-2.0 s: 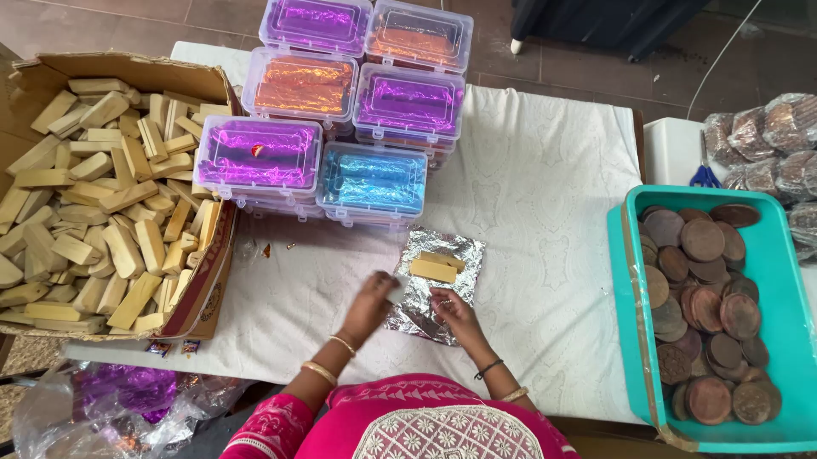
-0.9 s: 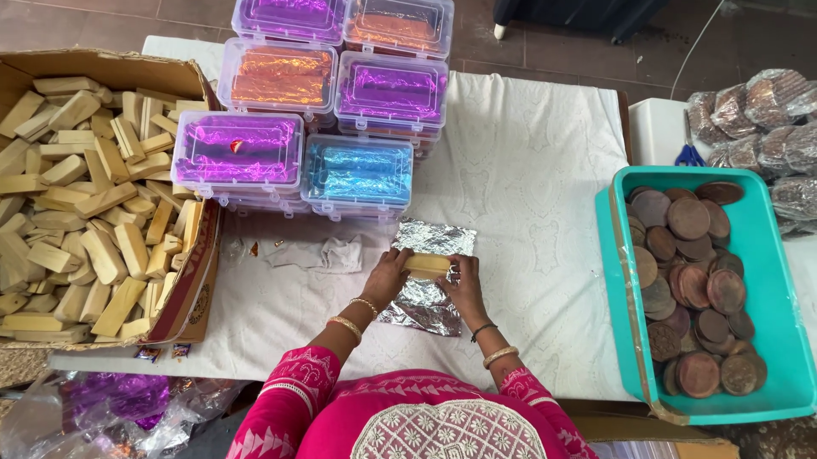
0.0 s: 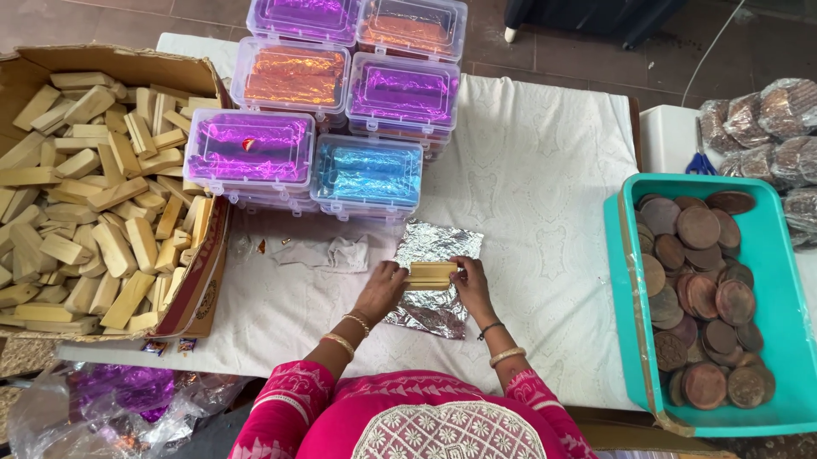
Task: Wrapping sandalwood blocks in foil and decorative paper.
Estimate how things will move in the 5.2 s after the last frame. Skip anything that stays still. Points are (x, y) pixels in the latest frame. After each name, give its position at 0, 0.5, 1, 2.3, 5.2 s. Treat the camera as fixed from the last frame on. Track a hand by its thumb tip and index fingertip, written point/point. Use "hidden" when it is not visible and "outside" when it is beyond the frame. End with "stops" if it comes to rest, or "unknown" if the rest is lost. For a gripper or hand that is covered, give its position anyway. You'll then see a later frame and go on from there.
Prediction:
white wiping cloth: (328, 255) (357, 268) (466, 272) (470, 266) hidden
left hand: (406, 283)/(406, 274) (371, 274)/(376, 261) (421, 282)/(421, 255) (417, 289)/(423, 268) (262, 398)/(262, 403)
right hand: (451, 272)/(452, 259) (453, 281)/(443, 273) (469, 272)/(466, 261) (467, 286)/(470, 266) (434, 439)/(435, 443)

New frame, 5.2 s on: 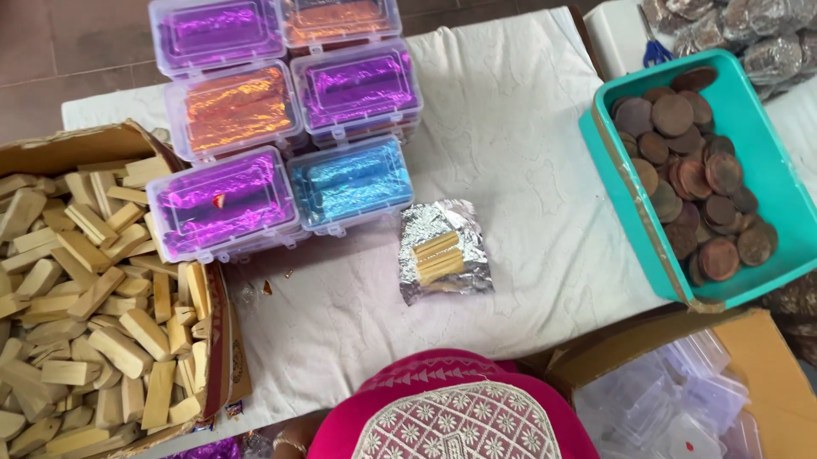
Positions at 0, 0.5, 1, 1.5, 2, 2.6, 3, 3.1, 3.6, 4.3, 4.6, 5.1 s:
silver and purple foil sheet: (444, 250) (444, 250) (460, 253) stops
sandalwood block: (437, 246) (437, 246) (437, 246) (437, 246) (442, 249) (446, 251) (446, 251) (446, 251) (445, 251) (455, 252) stops
white wiping cloth: hidden hidden (519, 251) (477, 284) (449, 258) (494, 270) (491, 266) (486, 255) (473, 267) (430, 252) (461, 244) (472, 281)
left hand: (334, 437)/(335, 440) (397, 269)/(400, 263) (448, 307)/(450, 303) (436, 287)/(435, 266) (430, 292)/(441, 278) (432, 293)/(437, 275) (437, 288)/(436, 275) (438, 291)/(438, 277) (439, 285)/(436, 273) (441, 285)/(430, 267) (441, 286)/(433, 271) (437, 281)/(437, 269)
right hand: (500, 407)/(502, 410) (527, 359)/(532, 361) (521, 245)/(525, 241) (489, 286)/(483, 282) (465, 278)/(456, 262) (497, 277)/(497, 265) (489, 255)/(490, 250) (478, 253)/(476, 238) (465, 245)/(461, 243) (452, 261)/(434, 244) (472, 249)/(464, 235) (479, 260)/(478, 249)

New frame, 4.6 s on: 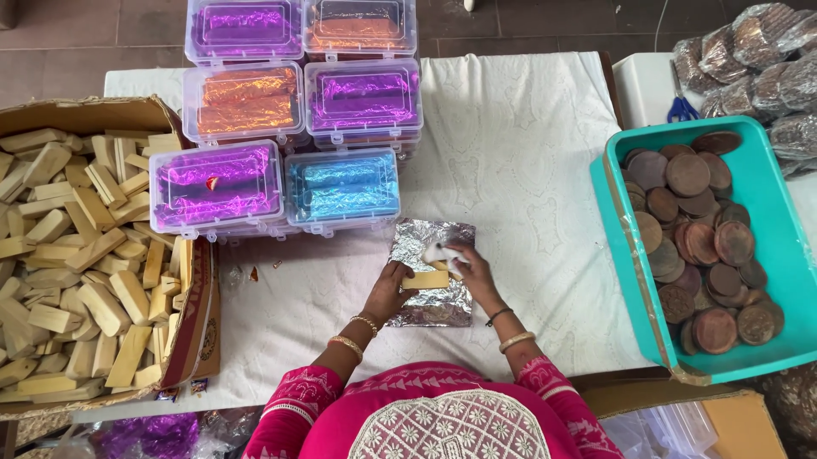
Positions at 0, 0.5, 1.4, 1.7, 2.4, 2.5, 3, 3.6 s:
white wiping cloth: (443, 254) (450, 292) (452, 290) (455, 296) (488, 292) (489, 292) (427, 298) hidden
left hand: (416, 291)/(410, 275) (413, 285)/(414, 273) (416, 281)/(416, 259) (416, 280)/(416, 262) (417, 278)/(416, 260) (417, 279)/(416, 258) (422, 299)/(418, 278) (263, 273)/(233, 251)
right hand: (453, 260)/(447, 245) (460, 273)/(461, 262) (441, 287)/(448, 268) (457, 284)/(458, 268) (503, 265)/(500, 263) (504, 264)/(497, 264) (447, 274)/(427, 271) (441, 298)/(445, 276)

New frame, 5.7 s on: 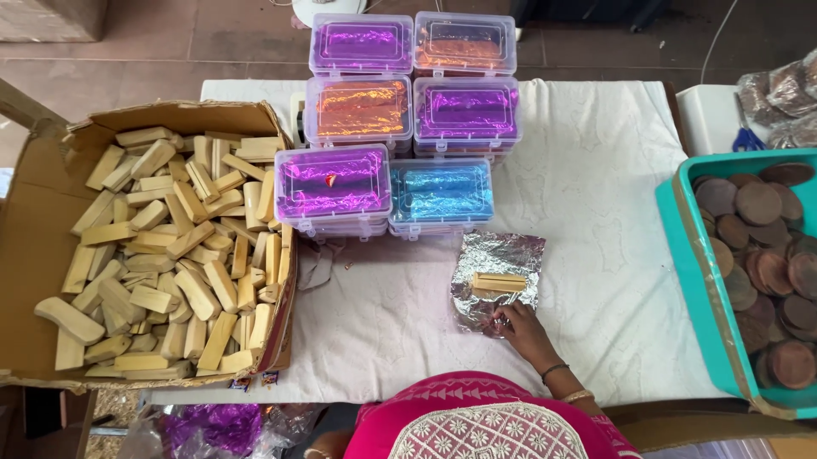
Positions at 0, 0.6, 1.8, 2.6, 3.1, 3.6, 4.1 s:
silver and purple foil sheet: (498, 283) (500, 285) (502, 300) (501, 297) (502, 288) stops
clear box of purple packets with red scrap: (332, 182) (337, 183) (362, 86) (366, 79) stops
clear box of orange packets: hidden hidden (348, 187) (339, 185) (304, 168) outside (360, 14)

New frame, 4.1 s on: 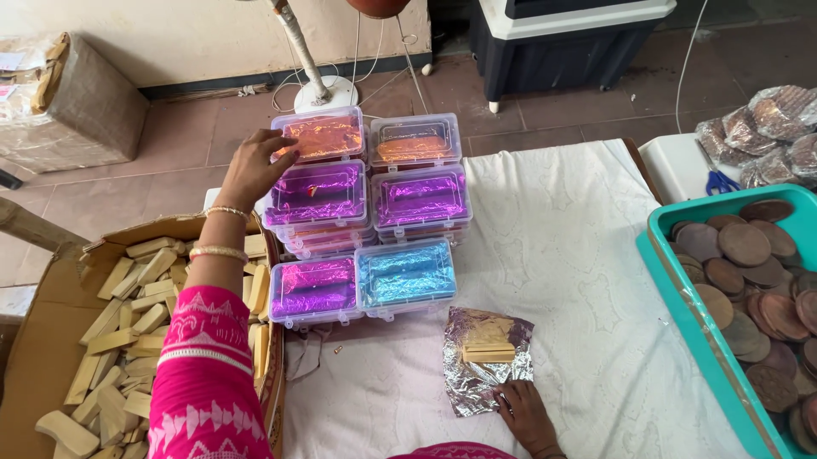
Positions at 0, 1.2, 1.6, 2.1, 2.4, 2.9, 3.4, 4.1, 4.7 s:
clear box of light blue packets: (406, 274) (406, 274) (406, 274) (406, 274) (411, 274) (331, 290) (310, 288) stops
left hand: (295, 154)/(295, 143) (347, 227)/(339, 211) (352, 226)/(342, 208) (402, 287)/(382, 252) (414, 312)/(406, 281) (339, 328)/(328, 306) (345, 325)/(333, 302) (339, 322)/(337, 300) (360, 333)/(356, 309)
right hand: (499, 401)/(499, 386) (500, 400)/(500, 392) (502, 399)/(502, 390) (506, 403)/(506, 392) (510, 407)/(509, 395) (512, 408)/(511, 397) (511, 408)/(511, 398) (512, 409)/(511, 398) (514, 416)/(512, 403)

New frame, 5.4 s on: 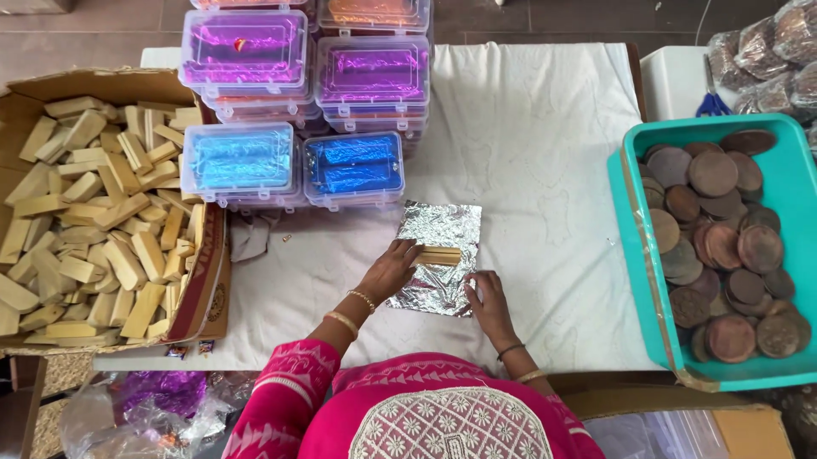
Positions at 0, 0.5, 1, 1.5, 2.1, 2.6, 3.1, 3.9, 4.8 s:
silver and purple foil sheet: (435, 258) (436, 258) (436, 258) (436, 258) (436, 258) (436, 258) (435, 259) (432, 276) (430, 278)
left hand: (411, 270)/(421, 246) (421, 261)/(427, 246) (419, 263)/(422, 243) (418, 257)/(420, 239) (413, 264)/(421, 243) (419, 270)/(422, 247) (418, 271)/(422, 248) (414, 271)/(414, 259) (401, 280)/(406, 272)
right hand: (465, 286)/(467, 277) (449, 265)/(456, 240) (446, 268)/(449, 248) (449, 262)/(453, 248) (446, 270)/(452, 244) (454, 248)/(458, 237) (451, 229)/(452, 211) (456, 281)/(445, 271) (454, 275)/(446, 269)

